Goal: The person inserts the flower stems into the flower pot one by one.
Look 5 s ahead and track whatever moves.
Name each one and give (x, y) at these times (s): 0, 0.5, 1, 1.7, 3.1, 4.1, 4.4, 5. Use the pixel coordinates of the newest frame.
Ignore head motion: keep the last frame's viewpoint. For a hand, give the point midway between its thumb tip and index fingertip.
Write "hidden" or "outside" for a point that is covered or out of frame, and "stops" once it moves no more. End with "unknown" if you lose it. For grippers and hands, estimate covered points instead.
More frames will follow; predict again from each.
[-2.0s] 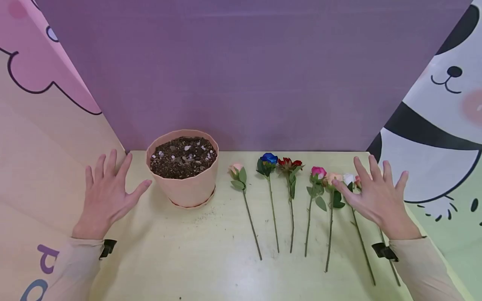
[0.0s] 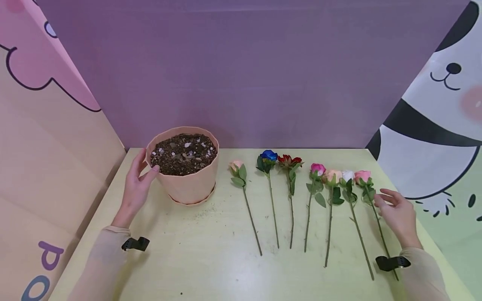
light pink rose: (376, 212) (376, 212) (375, 213) (375, 205) (365, 173) (346, 155) (339, 145) (320, 128)
right hand: (380, 191) (376, 198) (376, 200) (376, 194) (372, 165) (355, 148) (346, 140) (322, 127)

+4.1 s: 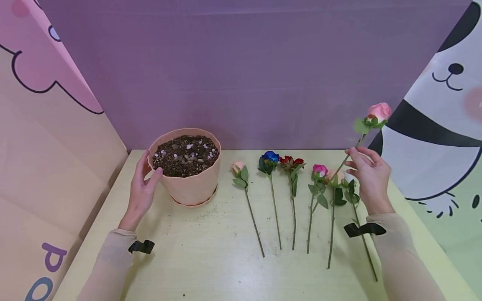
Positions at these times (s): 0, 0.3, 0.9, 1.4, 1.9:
light pink rose: (349, 156) (341, 146) (322, 128) (298, 112) (269, 99)
right hand: (357, 149) (348, 141) (324, 127) (303, 109) (276, 99)

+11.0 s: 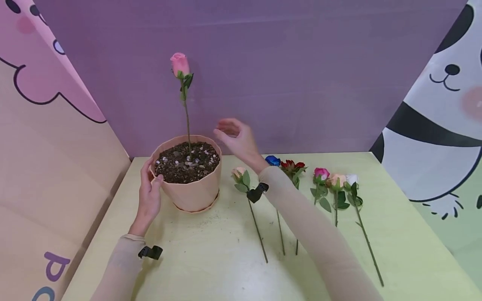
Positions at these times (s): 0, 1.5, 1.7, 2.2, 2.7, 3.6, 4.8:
white rose: (361, 222) (361, 222) (361, 222) (361, 222) (360, 223) (361, 220) (349, 177)
right hand: (226, 128) (315, 174) (329, 183) (353, 196) (361, 203) (364, 205) (356, 167)

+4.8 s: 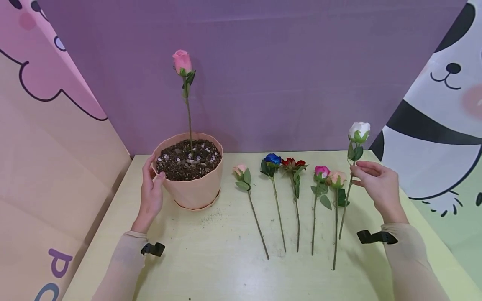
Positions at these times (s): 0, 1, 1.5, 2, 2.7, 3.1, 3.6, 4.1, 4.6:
white rose: (352, 175) (321, 139) (306, 121) (288, 101) (252, 88) (236, 95) (228, 100) (225, 101) (216, 105)
right hand: (357, 165) (329, 131) (311, 118) (292, 103) (256, 97) (240, 103) (231, 112) (227, 119) (219, 126)

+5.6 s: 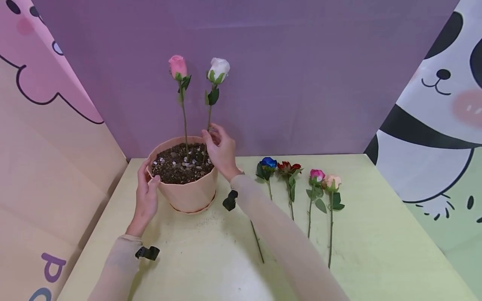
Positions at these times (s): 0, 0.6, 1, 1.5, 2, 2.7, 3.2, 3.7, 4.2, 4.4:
peach rose: (331, 217) (331, 217) (331, 217) (331, 217) (331, 217) (331, 217) (331, 217) (318, 216) (322, 215) (325, 208)
right hand: (216, 130) (227, 124) (240, 123) (261, 129) (287, 143) (335, 175) (338, 201) (334, 203) (337, 199) (341, 193)

